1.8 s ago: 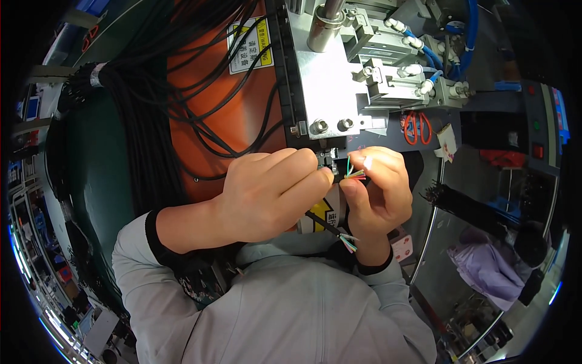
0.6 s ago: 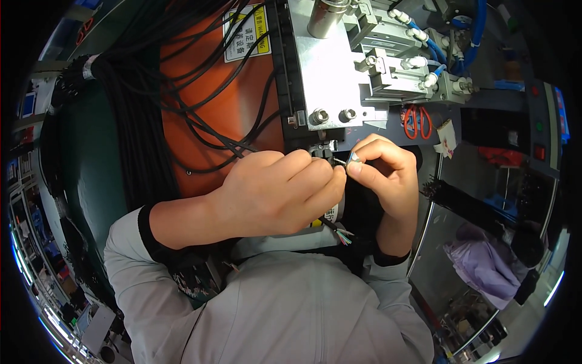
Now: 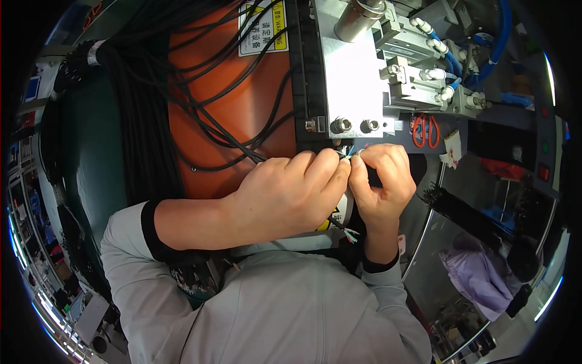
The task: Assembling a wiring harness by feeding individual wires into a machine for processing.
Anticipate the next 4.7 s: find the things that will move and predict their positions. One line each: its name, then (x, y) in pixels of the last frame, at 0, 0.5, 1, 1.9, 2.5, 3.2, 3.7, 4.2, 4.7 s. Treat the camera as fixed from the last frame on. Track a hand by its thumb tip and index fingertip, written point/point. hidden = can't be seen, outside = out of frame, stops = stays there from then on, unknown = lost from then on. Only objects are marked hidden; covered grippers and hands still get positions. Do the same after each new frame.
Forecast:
black cable with colored wires: (346, 156) (349, 148) (352, 142) hidden hidden hidden hidden hidden hidden
black cable with colored wires: (336, 223) (347, 213) (358, 196) (374, 176) (366, 166) (354, 149) (354, 145) (367, 149) (351, 165)
left hand: (317, 178)/(341, 159) (323, 172)/(346, 150) (329, 167)/(344, 154) (351, 185)/(355, 173) (337, 173)/(352, 167) (322, 175)/(351, 156) (328, 166)/(353, 148) (340, 174)/(365, 154) (307, 226)/(326, 204)
right hand: (356, 157)/(361, 157) (361, 147)/(363, 149) (360, 143)/(362, 146) (370, 176)/(393, 172) (372, 159)/(389, 167) (367, 149)/(372, 153) (359, 148)/(364, 150) (385, 141)/(388, 148) (471, 190)/(466, 211)

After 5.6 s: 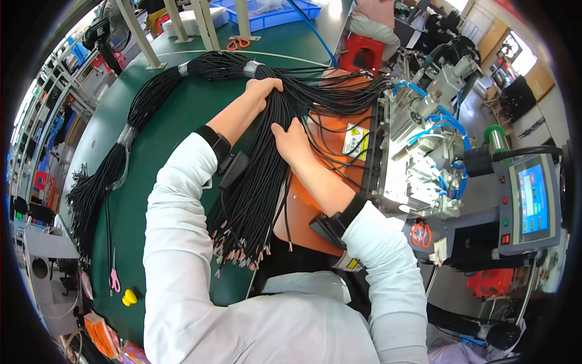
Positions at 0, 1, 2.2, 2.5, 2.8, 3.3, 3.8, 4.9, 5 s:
bundle of black cables: (276, 123) (264, 123) (329, 156) (333, 167) (336, 163) (327, 166) (324, 169) (314, 178) (316, 178)
black cable with colored wires: hidden hidden hidden (408, 205) (413, 191) (404, 192) (398, 192) (389, 193) (390, 194)
left hand: (283, 82)/(276, 87) (277, 93)/(274, 97) (383, 192)/(398, 187) (394, 198)/(403, 194) (404, 190)/(411, 185) (396, 195)/(398, 187) (388, 196)/(393, 192) (379, 198)/(389, 193) (380, 197)/(389, 192)
right hand: (273, 125)/(292, 119) (281, 102)/(275, 108) (421, 207)/(406, 205) (408, 209)/(412, 200) (408, 202)/(417, 195) (402, 193)/(412, 189) (400, 192)/(404, 194) (393, 196)/(393, 197) (391, 197)/(393, 198)

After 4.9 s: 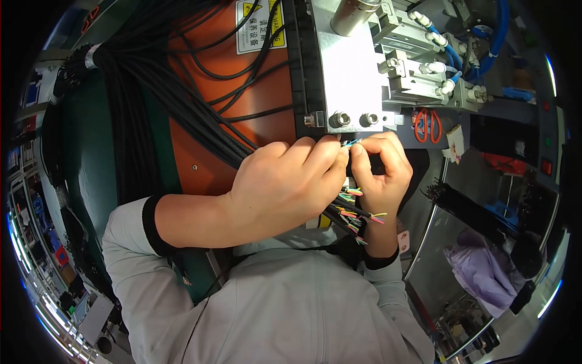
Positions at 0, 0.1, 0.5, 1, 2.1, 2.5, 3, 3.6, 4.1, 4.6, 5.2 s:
bundle of black cables: (211, 135) (214, 132) (213, 121) (207, 112) (209, 119) (216, 120) (209, 122) (213, 126) (213, 117) (207, 112) (215, 111)
black cable with colored wires: hidden hidden hidden (345, 183) (358, 166) (367, 160) (354, 166) (348, 142) (350, 136) hidden hidden
black cable with colored wires: hidden hidden hidden hidden hidden hidden hidden hidden hidden (358, 185) (383, 179)
left hand: (317, 170)/(341, 150) (319, 169)/(341, 150) (323, 161)/(342, 145) (314, 168)/(330, 148) (334, 180)/(344, 164) (327, 174)/(352, 157) (323, 170)/(346, 165) (316, 168)/(342, 145) (323, 162)/(339, 146) (318, 171)/(336, 150) (355, 184)/(365, 162)
right hand: (357, 144)/(360, 145) (356, 144)/(361, 146) (360, 135)/(364, 140) (361, 181)/(368, 169) (364, 159)/(380, 164) (368, 163)/(378, 162) (358, 163)/(365, 164) (359, 142)/(363, 146) (362, 134)/(364, 136) (358, 196)/(373, 185) (391, 188)/(423, 166)

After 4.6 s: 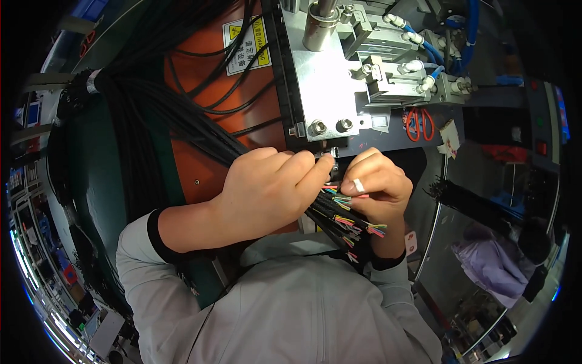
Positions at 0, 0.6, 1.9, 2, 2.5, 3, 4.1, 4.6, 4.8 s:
bundle of black cables: (206, 136) (211, 137) (216, 136) (216, 139) (212, 148) (219, 137) (210, 138) (215, 140) (215, 143)
black cable with colored wires: (336, 189) (354, 182) (349, 178) (350, 165) (334, 152) (339, 146) hidden hidden hidden
left hand: (302, 180)/(315, 161) (331, 188)/(337, 169) (321, 183)/(337, 168) (318, 183)/(338, 167) (309, 178)/(320, 157) (318, 168)/(333, 152) (336, 186)/(332, 171) (323, 186)/(339, 172) (318, 186)/(344, 170)
right hand: (338, 199)/(348, 188) (361, 189)/(388, 167) (354, 177)/(367, 176) (353, 170)/(362, 171) (345, 150)/(348, 153) (351, 146)/(351, 150) (344, 183)/(368, 174) (356, 173)/(369, 176) (354, 172)/(363, 171)

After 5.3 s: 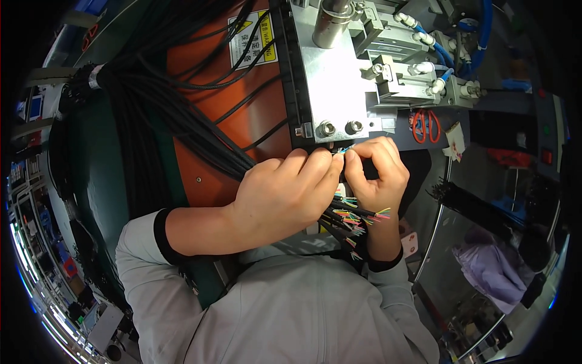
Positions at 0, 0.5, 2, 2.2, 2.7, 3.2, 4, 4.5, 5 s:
bundle of black cables: (211, 143) (216, 127) (209, 129) (207, 132) (207, 132) (209, 139) (214, 136) (213, 136) (213, 127)
black cable with colored wires: hidden hidden (353, 166) (352, 164) (352, 166) (343, 155) (347, 148) (344, 150) hidden
left hand: (314, 180)/(326, 156) (319, 163)/(331, 147) (335, 180)/(343, 166) (329, 178)/(338, 165) (322, 177)/(341, 160) (312, 182)/(340, 163) (321, 171)/(342, 153) (315, 175)/(326, 157) (352, 181)/(364, 161)
right hand: (352, 151)/(356, 154) (360, 137)/(362, 138) (353, 171)/(372, 166) (351, 166)/(371, 159) (357, 167)/(369, 166) (352, 150)/(356, 152) (356, 148)/(361, 147) (361, 145)/(366, 138) (366, 184)/(383, 172)

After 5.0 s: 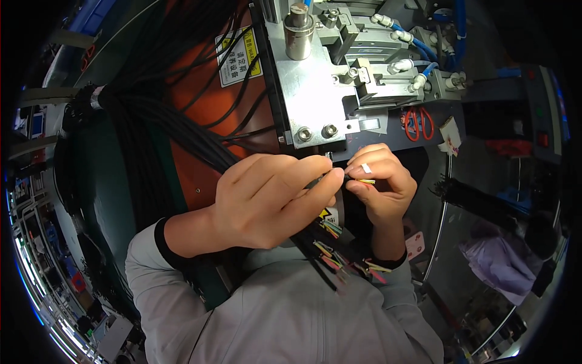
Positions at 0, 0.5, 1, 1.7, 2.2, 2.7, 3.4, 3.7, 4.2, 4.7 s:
bundle of black cables: (200, 146) (199, 144) (202, 146) (204, 153) (200, 155) (201, 160) (197, 158) (173, 164) (158, 178) (198, 151)
black cable with colored wires: (348, 177) (335, 177) (328, 169) (334, 165) (331, 183) (317, 158) (310, 160) hidden hidden hidden
black cable with colored wires: hidden hidden hidden hidden hidden hidden hidden hidden (285, 237) (336, 185)
left hand: (323, 184)/(332, 166) (317, 184)/(314, 171) (311, 180)/(318, 167) (301, 185)/(325, 172) (298, 189)/(325, 185) (293, 181)/(295, 171) (286, 186)/(290, 179) (265, 193)/(261, 194) (257, 243)/(267, 228) (312, 200)/(317, 178)
right hand: (340, 186)/(353, 174) (327, 184)/(351, 161) (334, 165)/(350, 169) (339, 163)/(347, 167) (340, 179)/(342, 178) (325, 158)/(328, 157) (326, 152)/(331, 154) (292, 201)/(296, 194) (299, 251)/(316, 235) (335, 185)/(359, 172)

